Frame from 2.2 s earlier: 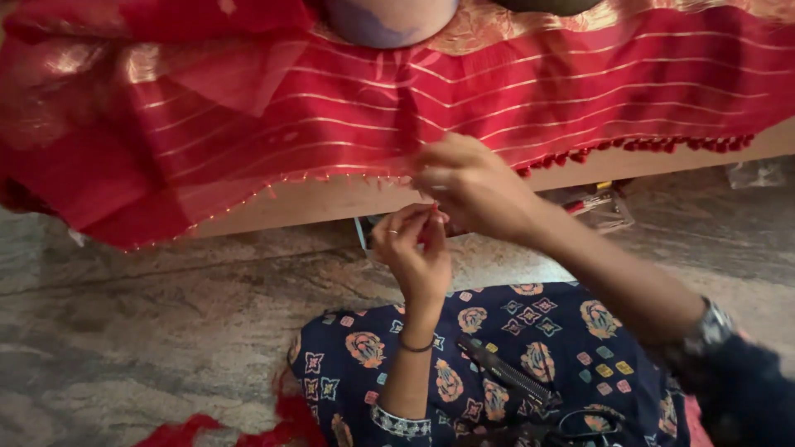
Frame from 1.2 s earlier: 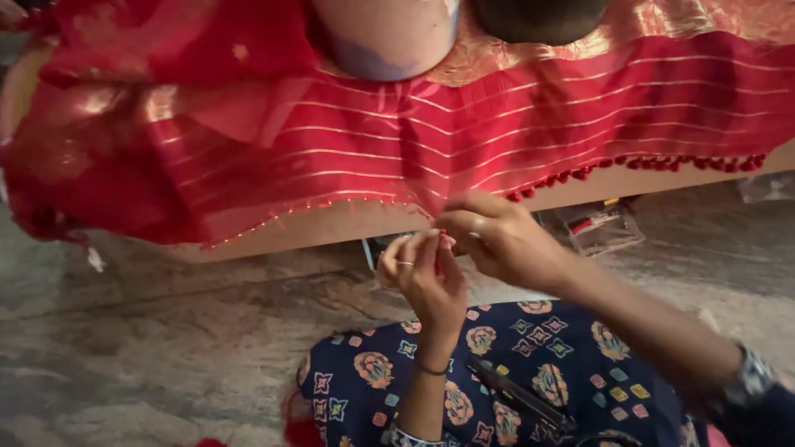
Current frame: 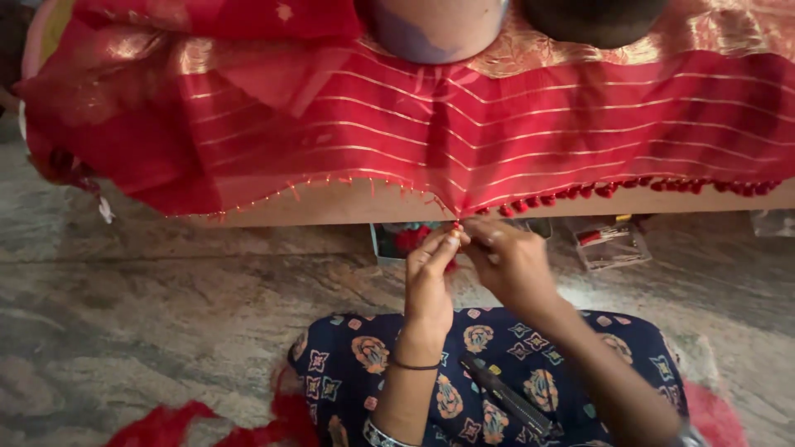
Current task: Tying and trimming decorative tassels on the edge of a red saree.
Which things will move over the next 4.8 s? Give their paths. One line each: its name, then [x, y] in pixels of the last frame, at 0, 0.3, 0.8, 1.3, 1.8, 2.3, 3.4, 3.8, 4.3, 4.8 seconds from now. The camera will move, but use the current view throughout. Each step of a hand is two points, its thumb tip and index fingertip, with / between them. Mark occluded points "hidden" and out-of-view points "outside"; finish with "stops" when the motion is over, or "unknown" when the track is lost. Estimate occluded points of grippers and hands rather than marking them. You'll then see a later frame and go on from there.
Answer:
red thread bundle with needle: hidden hidden hidden hidden [455, 255] [450, 254] [481, 268] [479, 265] [477, 262] [485, 273]
small red tassel: [456, 228] [452, 230] [447, 234] [453, 229] [464, 235] [465, 237] [489, 243] [489, 236] [478, 243] [487, 242]
red saree with gold stripes: [416, 118] [419, 118] [417, 111] [408, 125] [420, 123] [430, 121] [440, 119] [450, 111] [444, 119] [453, 113]
left hand: [453, 237]/[466, 237] [454, 240]/[462, 242] [450, 236]/[448, 232] [452, 237]/[463, 239] [475, 242]/[466, 233] [469, 245]/[464, 251] [492, 249]/[491, 243] [490, 245]/[482, 238] [465, 236]/[462, 240] [485, 244]/[482, 238]
right hand: [463, 240]/[466, 221] [492, 263]/[479, 250] [431, 217]/[437, 214] [467, 239]/[458, 226] [477, 252]/[474, 238] [484, 231]/[475, 230] [501, 248]/[497, 245] [496, 247]/[491, 236] [503, 245]/[502, 246] [511, 239]/[509, 232]

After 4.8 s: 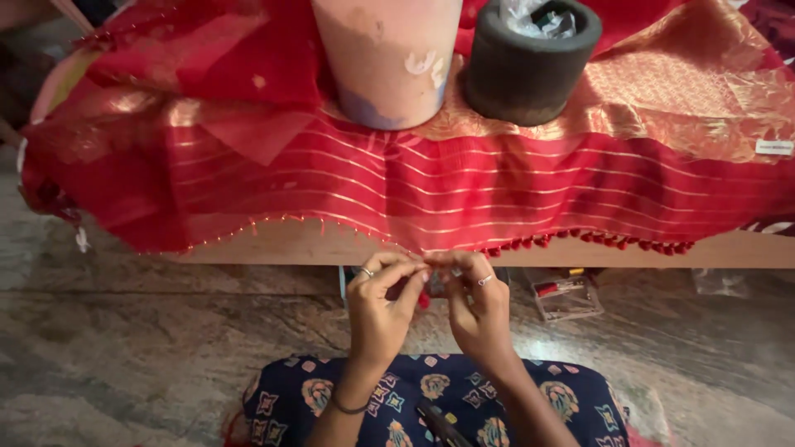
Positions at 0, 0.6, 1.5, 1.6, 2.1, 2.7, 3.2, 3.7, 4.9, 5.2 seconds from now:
large black-handled scissors: hidden hidden hidden hidden hidden outside outside [496, 363] [530, 333] [527, 304]
red thread bundle with needle: [424, 296] [407, 293] [435, 287] [432, 284] [438, 274] [413, 253] [417, 276] [413, 263] [413, 271] [409, 292]
small red tassel: [426, 268] [427, 270] [433, 273] [434, 273] [440, 258] [416, 246] [418, 252] [415, 255] [418, 250] [418, 257]
red saree with gold stripes: [397, 161] [399, 166] [408, 164] [408, 162] [408, 162] [409, 166] [419, 164] stops
left hand: [424, 270]/[422, 264] [423, 270]/[416, 265] [409, 261]/[413, 266] [414, 262]/[433, 272] [438, 251]/[433, 263] [417, 255]/[406, 241] [410, 258]/[410, 261] [399, 258]/[405, 261] [416, 250]/[421, 253] [414, 264]/[426, 269]
right hand: [446, 266]/[443, 260] [437, 271]/[436, 264] [456, 260]/[454, 259] [454, 258]/[450, 257] [450, 249]/[450, 251] outside outside [515, 404]/[522, 415] [538, 379]/[553, 384] [543, 360]/[569, 347]

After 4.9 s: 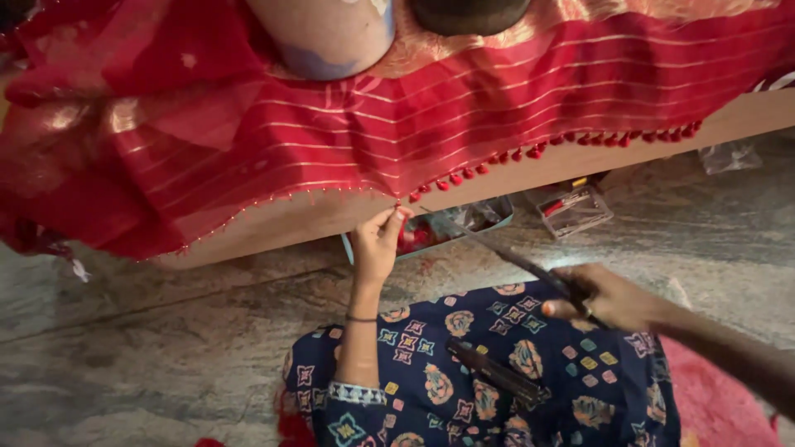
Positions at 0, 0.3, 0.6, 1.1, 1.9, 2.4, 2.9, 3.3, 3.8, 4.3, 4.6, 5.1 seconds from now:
large black-handled scissors: [528, 266] [518, 237] [494, 233] [493, 232] [491, 233] [496, 233] [541, 394] [525, 430] [525, 430] [525, 430] [526, 442] [538, 425]
red thread bundle with needle: [402, 233] [400, 255] [397, 244] [399, 244] [401, 241] [406, 240] [399, 245] [418, 254] [483, 297] [588, 287] stops
small red tassel: [400, 211] [399, 217] [396, 217] [399, 215] [399, 214] [401, 195] [401, 195] [401, 195] [401, 195] [401, 195] [401, 195] [406, 220]
left hand: [400, 211]/[406, 213] [398, 226]/[412, 228] [395, 230]/[408, 231] [397, 230]/[411, 232] [396, 226]/[408, 229] [398, 224]/[409, 229] [390, 222]/[405, 222] [406, 230]/[421, 229] [395, 233]/[401, 231] [384, 217]/[382, 231] [381, 206]/[383, 188] [405, 205]/[405, 193]
right hand: [546, 309]/[564, 309] [546, 289]/[572, 270] [519, 282]/[533, 248] [523, 277]/[542, 254] [515, 278]/[548, 262] [518, 277]/[533, 253] [571, 433]/[588, 404] [469, 323]/[466, 282] [527, 327]/[522, 320] [576, 355]/[583, 355] [570, 426]/[571, 425] [588, 434]/[580, 423]

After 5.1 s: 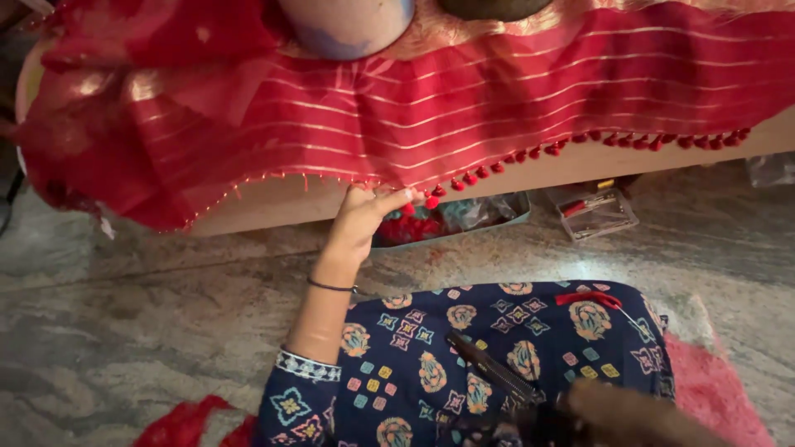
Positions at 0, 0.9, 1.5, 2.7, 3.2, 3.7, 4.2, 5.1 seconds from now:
large black-handled scissors: [528, 422] [540, 225] [536, 220] [546, 229] [548, 233] [543, 233] [539, 229] [533, 231]
small red tassel: [409, 206] [416, 205] stops
red saree with gold stripes: [385, 109] [397, 101] [400, 97] [392, 97] [394, 99] [392, 102] stops
left hand: [407, 191]/[410, 178] [413, 200]/[421, 196] stops
right hand: [578, 438]/[572, 427] [584, 262]/[580, 214] [573, 256]/[575, 204] [577, 271]/[565, 239] [586, 277]/[571, 222] [578, 274]/[577, 241] [569, 269]/[569, 239] [568, 272]/[567, 238]

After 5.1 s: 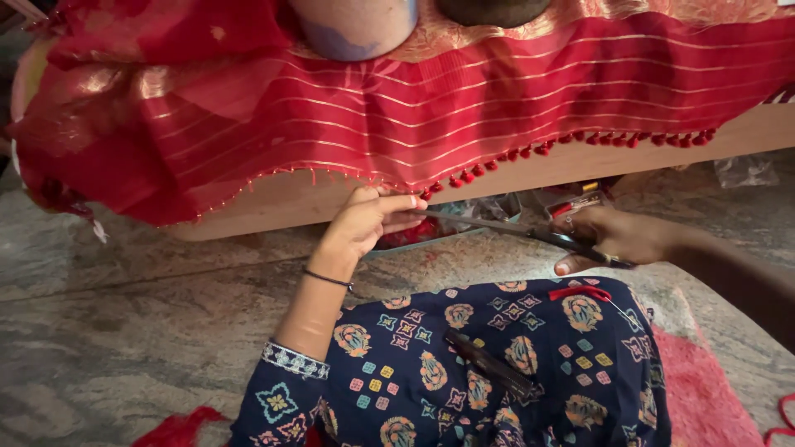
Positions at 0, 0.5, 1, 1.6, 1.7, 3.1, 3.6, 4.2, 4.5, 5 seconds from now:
large black-handled scissors: [524, 232] [526, 273] hidden hidden hidden hidden [504, 411] stops
small red tassel: [416, 206] [413, 190] [416, 205] [401, 184] [403, 187] [417, 215] hidden hidden hidden hidden
red saree with gold stripes: [383, 109] [381, 105] [387, 97] [378, 90] [379, 105] [375, 98] [393, 102] [407, 99] [403, 102] [419, 103]
left hand: [411, 200]/[417, 198] [407, 186]/[417, 187] [410, 204]/[419, 211] [402, 210]/[400, 206] [405, 185]/[402, 182] [407, 219]/[404, 213] [444, 211]/[456, 200] [431, 190]/[420, 184] [424, 190]/[413, 187] [424, 193]/[423, 197]
right hand: [558, 270]/[554, 240] [546, 318]/[565, 301] unknown

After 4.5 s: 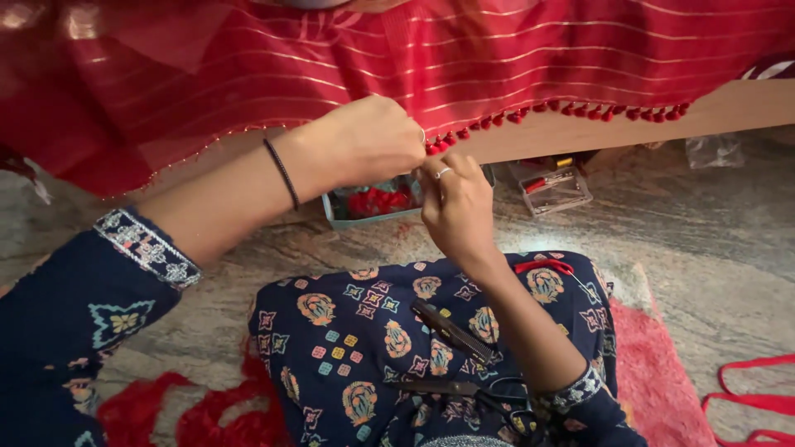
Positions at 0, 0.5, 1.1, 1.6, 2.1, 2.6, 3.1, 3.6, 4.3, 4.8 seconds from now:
large black-handled scissors: [472, 390] [472, 390] [498, 386] [525, 231] [496, 173] [475, 166] [472, 166] [479, 164] [484, 167] [478, 165]
small red tassel: hidden hidden [428, 146] [401, 136] [392, 103] [384, 108] [375, 109] [371, 107] [366, 105] [358, 110]
red saree with gold stripes: [379, 60] [396, 61] [428, 51] [383, 31] [367, 38] [356, 43] [348, 47] stops
left hand: [400, 160]/[389, 157] [399, 162]/[398, 167] [427, 123]/[444, 118] [395, 106]/[410, 105] [389, 104]/[402, 103] [379, 111]/[394, 110] [377, 114]/[391, 111] [372, 113]/[384, 112] [366, 106]/[380, 106] [357, 114]/[372, 107]
right hand: [426, 173]/[424, 168] [495, 365]/[497, 354] [525, 411]/[525, 398] [504, 310]/[526, 289] [485, 270]/[526, 250] [480, 256]/[512, 236] [484, 250]/[506, 225] [490, 243]/[518, 230] [499, 252]/[530, 230] [498, 245]/[528, 224]

